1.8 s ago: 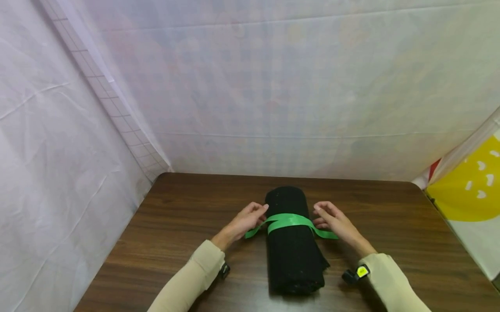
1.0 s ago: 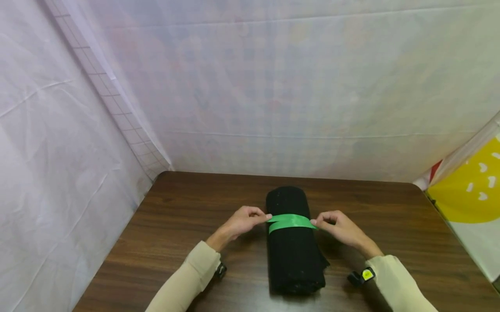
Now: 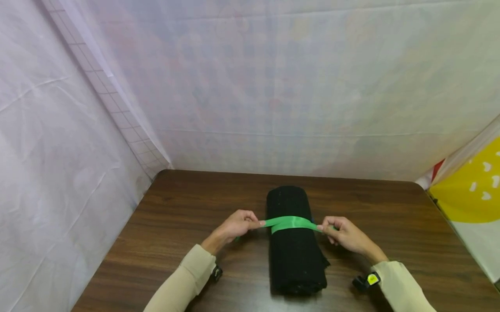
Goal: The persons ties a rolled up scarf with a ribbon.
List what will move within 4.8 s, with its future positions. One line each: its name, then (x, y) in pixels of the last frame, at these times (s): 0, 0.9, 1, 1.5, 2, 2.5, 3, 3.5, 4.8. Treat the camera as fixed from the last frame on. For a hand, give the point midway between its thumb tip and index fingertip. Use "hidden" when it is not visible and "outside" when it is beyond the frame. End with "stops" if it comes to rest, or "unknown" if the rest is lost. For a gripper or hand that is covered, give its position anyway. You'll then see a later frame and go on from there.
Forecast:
left hand: (269, 223) (262, 230) (262, 230) (265, 227) (266, 224) (266, 226) (266, 224) (266, 217) (267, 205)
right hand: (327, 230) (334, 234) (334, 235) (333, 233) (333, 229) (332, 232) (332, 228) (330, 220) (330, 215)

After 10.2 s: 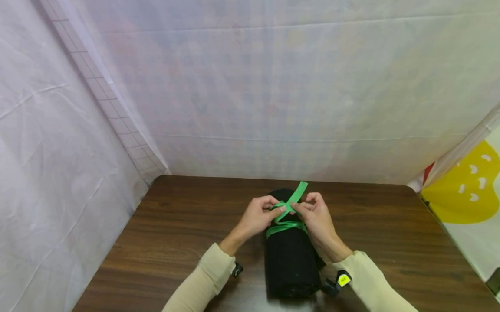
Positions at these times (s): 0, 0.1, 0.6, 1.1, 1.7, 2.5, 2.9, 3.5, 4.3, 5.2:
left hand: (291, 208) (291, 208) (290, 206) (291, 206) (291, 207) (290, 207) (290, 208) (291, 208) (289, 210) (277, 209)
right hand: (303, 200) (301, 199) (292, 206) (292, 212) (296, 206) (294, 207) (299, 210) (304, 209) (306, 208) (312, 218)

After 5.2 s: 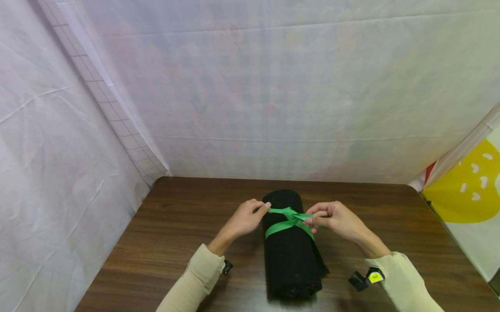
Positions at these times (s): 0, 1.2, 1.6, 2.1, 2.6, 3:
left hand: (277, 209) (268, 215) (265, 214) (260, 214) (258, 216) (256, 217)
right hand: (311, 218) (321, 219) (327, 218) (335, 219) (340, 221) (341, 221)

